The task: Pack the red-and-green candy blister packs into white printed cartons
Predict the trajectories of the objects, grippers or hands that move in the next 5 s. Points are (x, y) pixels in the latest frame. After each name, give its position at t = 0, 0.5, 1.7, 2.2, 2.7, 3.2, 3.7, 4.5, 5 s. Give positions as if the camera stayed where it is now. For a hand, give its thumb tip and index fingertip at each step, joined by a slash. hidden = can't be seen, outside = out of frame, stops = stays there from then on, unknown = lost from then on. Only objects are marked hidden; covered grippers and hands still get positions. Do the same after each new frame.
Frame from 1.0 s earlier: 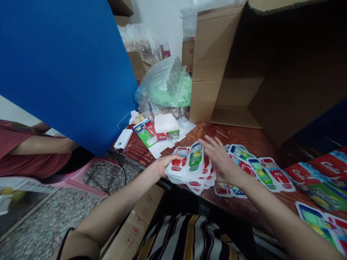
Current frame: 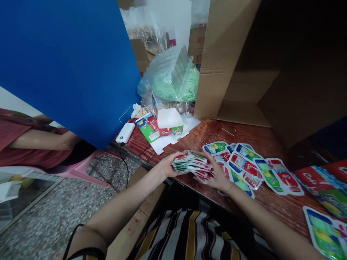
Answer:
stack of red-and-green candy blister packs: (193, 165) (193, 153) (193, 148) (194, 149) (196, 139) (197, 173) (197, 158) (185, 143) (186, 147)
Cola and Sprite printed carton: (170, 123) (170, 123) (170, 123) (170, 123) (168, 122) (178, 143) stops
left hand: (186, 153)/(189, 157) (177, 149)/(176, 152) (192, 143)/(191, 144) (193, 146)/(190, 141) (192, 139)/(188, 128) (192, 174)/(193, 155) (192, 156)/(192, 147) (186, 142)/(186, 138) (188, 144)/(188, 140)
right hand: (198, 179)/(204, 150) (196, 159)/(198, 146) (195, 141)/(194, 143) (197, 146)/(195, 145) (197, 137)/(197, 133) (201, 173)/(203, 163) (200, 151)/(199, 148) (184, 138)/(187, 133) (183, 142)/(187, 131)

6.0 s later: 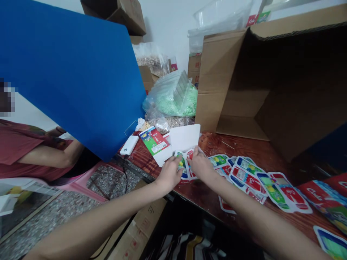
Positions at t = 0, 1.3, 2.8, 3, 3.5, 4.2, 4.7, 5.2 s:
stack of red-and-green candy blister packs: (186, 165) (192, 167) (192, 169) (193, 169) hidden hidden hidden hidden
Cola and Sprite printed carton: (185, 159) (193, 159) (192, 161) (193, 162) (195, 168) (193, 172) (190, 175) (190, 174)
left hand: (182, 169)/(185, 162) (208, 183)/(209, 170) (185, 164)/(186, 156) (183, 160)/(185, 157) (183, 159)/(184, 154) (179, 168)/(186, 162) (176, 182)/(185, 169) (182, 192)/(187, 177)
right hand: (188, 157)/(195, 147) (208, 174)/(210, 160) (204, 172)/(201, 161) (204, 166)/(204, 159) (205, 162)/(202, 157) (211, 175)/(198, 162) (205, 205)/(197, 177) (200, 194)/(196, 178)

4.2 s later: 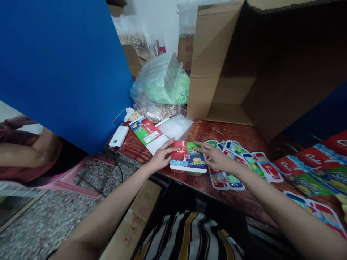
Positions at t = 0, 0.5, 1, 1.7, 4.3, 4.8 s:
Cola and Sprite printed carton: (188, 157) (186, 160) (186, 159) (184, 159) outside outside
left hand: (174, 155)/(180, 149) (172, 168)/(180, 155) (178, 176)/(182, 163) (177, 173)/(183, 165) (191, 161)/(194, 160) (164, 141)/(156, 132)
right hand: (204, 159)/(192, 148) (200, 185)/(191, 162) (195, 176)/(190, 163) (202, 177)/(192, 167) unknown

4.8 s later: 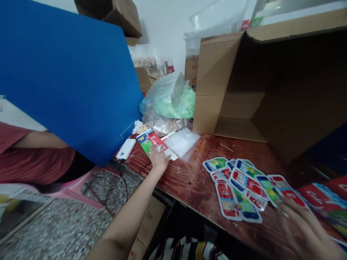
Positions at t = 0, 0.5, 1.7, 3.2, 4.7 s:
Cola and Sprite printed carton blank: (153, 144) (155, 147) (172, 156) (245, 221) (262, 249)
left hand: (169, 156)/(162, 146) (151, 151)/(142, 148) (161, 174)/(139, 166) (241, 242)/(234, 205) (238, 228)/(229, 203)

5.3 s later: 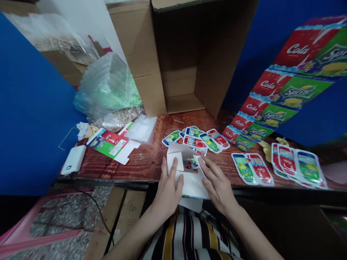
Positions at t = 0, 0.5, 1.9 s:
Cola and Sprite printed carton blank: (188, 174) (189, 174) (191, 194)
left hand: (179, 175)/(177, 158) (178, 170)/(180, 162) (178, 176)/(172, 172)
right hand: (201, 179)/(200, 159) (194, 165)/(201, 148) (204, 204)/(187, 172)

